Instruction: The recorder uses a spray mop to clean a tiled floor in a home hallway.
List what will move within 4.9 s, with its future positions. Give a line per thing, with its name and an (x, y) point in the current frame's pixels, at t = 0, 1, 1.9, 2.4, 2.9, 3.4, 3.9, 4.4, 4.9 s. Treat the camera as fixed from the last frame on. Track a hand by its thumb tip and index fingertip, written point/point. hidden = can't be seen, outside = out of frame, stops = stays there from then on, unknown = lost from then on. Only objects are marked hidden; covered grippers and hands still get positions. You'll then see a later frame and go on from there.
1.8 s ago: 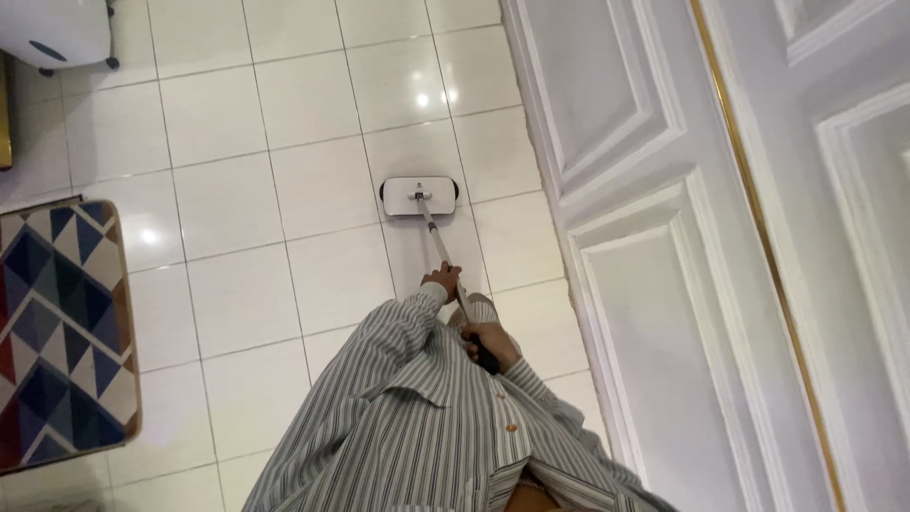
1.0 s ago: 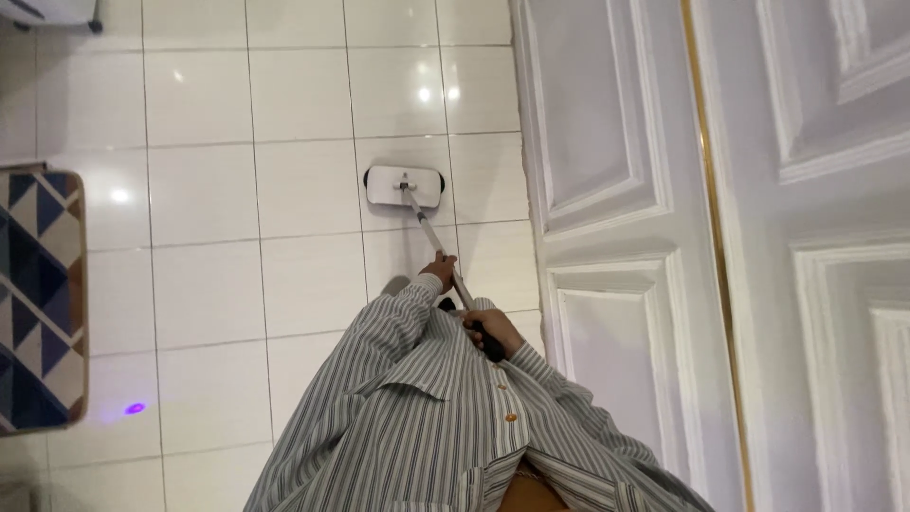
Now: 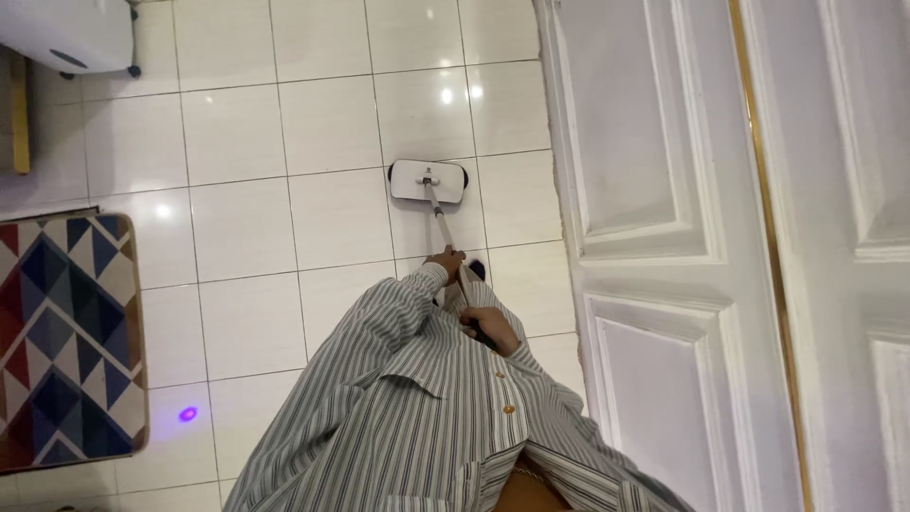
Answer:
white flat-head mop with metal pole: (428, 181) (408, 86) outside outside outside outside outside outside outside
left hand: (458, 275)/(463, 255) (461, 189)/(456, 173) (448, 114)/(446, 99) (442, 78)/(449, 61) outside outside outside outside outside
right hand: (466, 310)/(468, 323) (459, 198)/(463, 208) (448, 106)/(448, 116) (450, 54)/(455, 63) outside/(436, 4) outside outside outside outside

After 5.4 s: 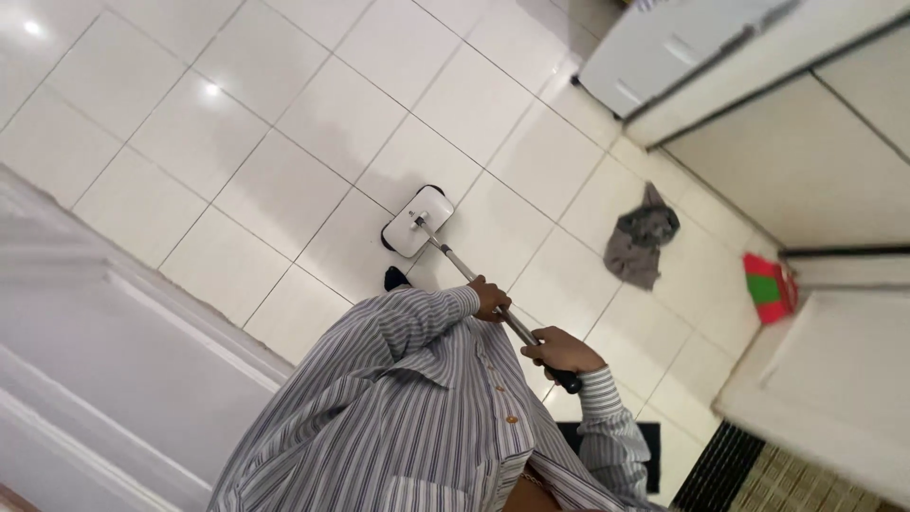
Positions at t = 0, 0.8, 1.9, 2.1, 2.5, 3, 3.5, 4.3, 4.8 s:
white flat-head mop with metal pole: (418, 220) (242, 204) (72, 144) (34, 143) outside outside outside outside outside
left hand: (501, 323)/(502, 311) (395, 243)/(383, 225) (271, 265)/(281, 280) (220, 260)/(230, 270) (181, 200)/(170, 199) (101, 113)/(77, 110) outside outside outside
right hand: (523, 349)/(533, 356) (415, 249)/(419, 250) (254, 169)/(263, 171) (217, 173)/(226, 177) (150, 162)/(161, 167) (77, 112)/(89, 116) outside outside outside

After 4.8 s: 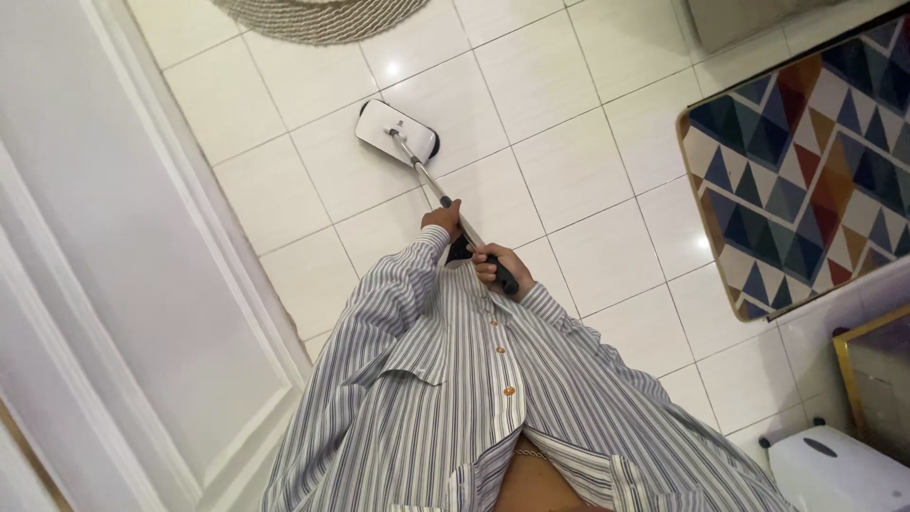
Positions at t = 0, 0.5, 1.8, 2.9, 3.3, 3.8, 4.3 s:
white flat-head mop with metal pole: (397, 134) (417, 69) (547, 334) (609, 502) outside outside outside
left hand: (461, 227)/(457, 201) (466, 188)/(465, 174) (447, 334)/(462, 334) (528, 420)/(535, 421) (546, 457)/(550, 458) (551, 496)/(556, 493) outside
right hand: (482, 246)/(470, 247) (497, 201)/(475, 197) (443, 369)/(433, 365) (549, 432)/(545, 425) (563, 472)/(558, 465) outside outside

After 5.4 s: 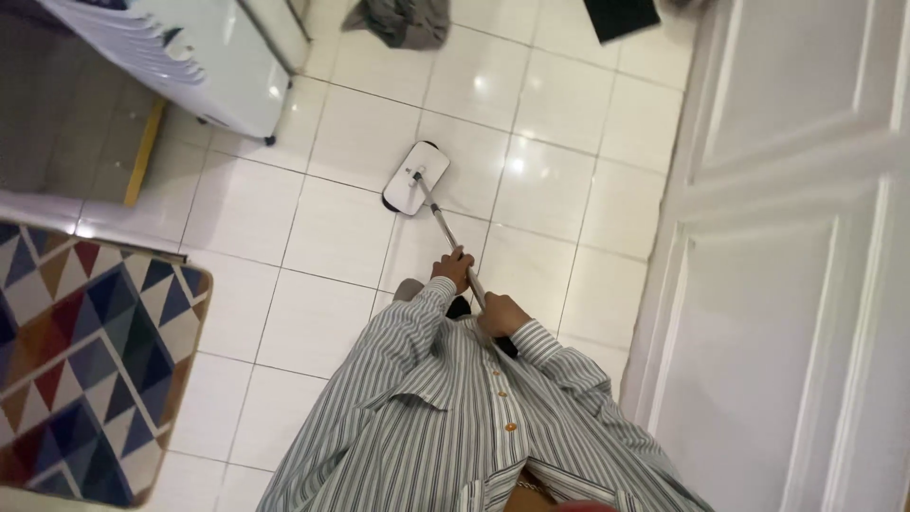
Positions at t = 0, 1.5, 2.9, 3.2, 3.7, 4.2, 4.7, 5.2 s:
white flat-head mop with metal pole: (417, 178) (296, 263) outside outside outside outside outside outside
left hand: (469, 280)/(471, 263) (378, 177)/(369, 186) (297, 378)/(284, 408) (300, 399)/(298, 421) (327, 464)/(345, 460) outside outside outside
right hand: (480, 317)/(492, 306) (381, 156)/(380, 144) (287, 368)/(293, 366) (261, 405)/(267, 401) (243, 498)/(247, 488) outside outside outside

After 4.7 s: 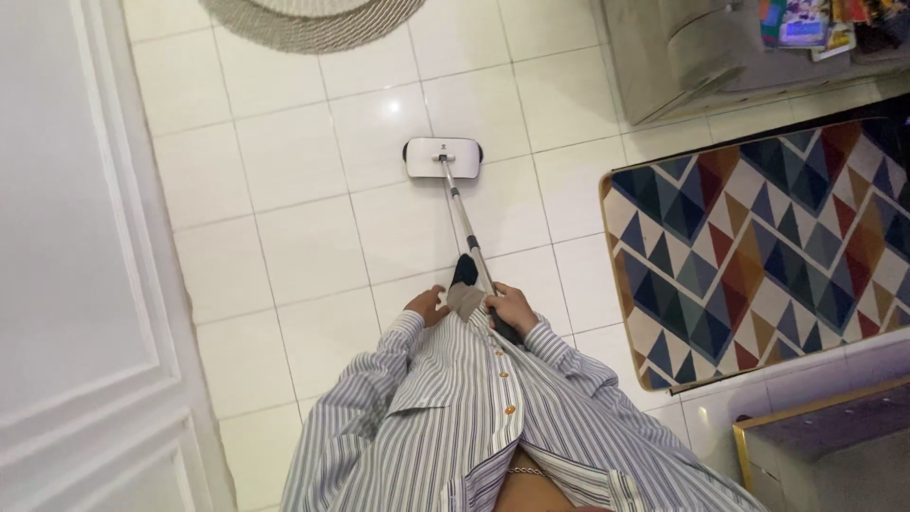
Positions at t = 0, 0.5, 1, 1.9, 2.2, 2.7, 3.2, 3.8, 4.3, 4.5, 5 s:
white flat-head mop with metal pole: (442, 158) (435, 82) outside outside outside outside (549, 25) (553, 189) (596, 252) (614, 281) (637, 389)
left hand: (450, 309)/(443, 288) (485, 210)/(476, 180) (443, 108)/(448, 92) outside outside (478, 14)/(487, 19) (461, 80)/(474, 91) (486, 201)/(490, 201) (530, 246)/(536, 243) (547, 263)/(552, 261) (567, 329)/(575, 325)
right hand: (487, 300)/(483, 288) (471, 216)/(467, 216) (422, 66)/(420, 52) outside outside outside outside (526, 106)/(505, 92) (619, 168)/(586, 160) (644, 183)/(606, 181) (666, 270)/(640, 267)

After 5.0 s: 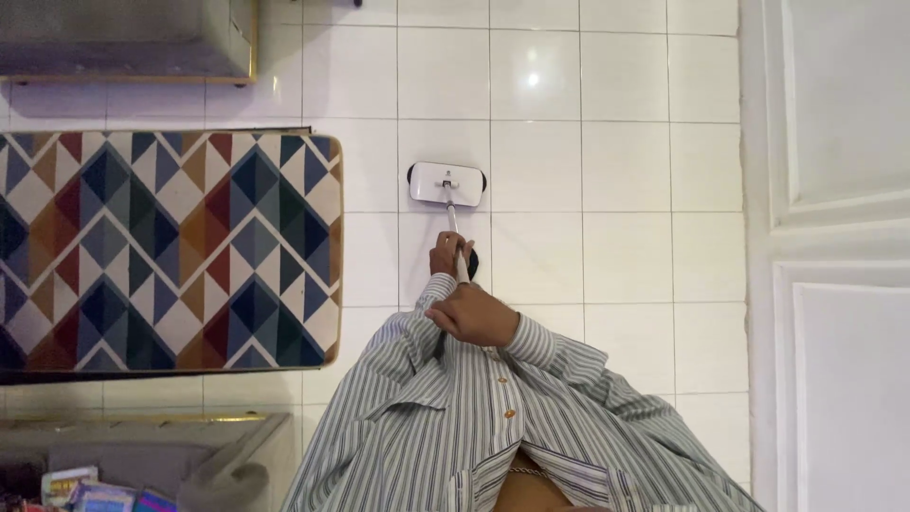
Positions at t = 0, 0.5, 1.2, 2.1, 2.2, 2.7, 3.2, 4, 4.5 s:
white flat-head mop with metal pole: (446, 183) (460, 81) outside outside outside outside (376, 140) (344, 242) (341, 302)
left hand: (473, 245)/(464, 246) (479, 147)/(472, 152) (456, 25)/(445, 30) outside outside outside (395, 55)/(392, 68) (355, 131)/(347, 146) (347, 177)/(341, 206)
right hand: (429, 317)/(444, 320) (472, 169)/(479, 174) outside/(444, 6) outside outside outside outside (340, 32)/(329, 75) (341, 115)/(331, 156)

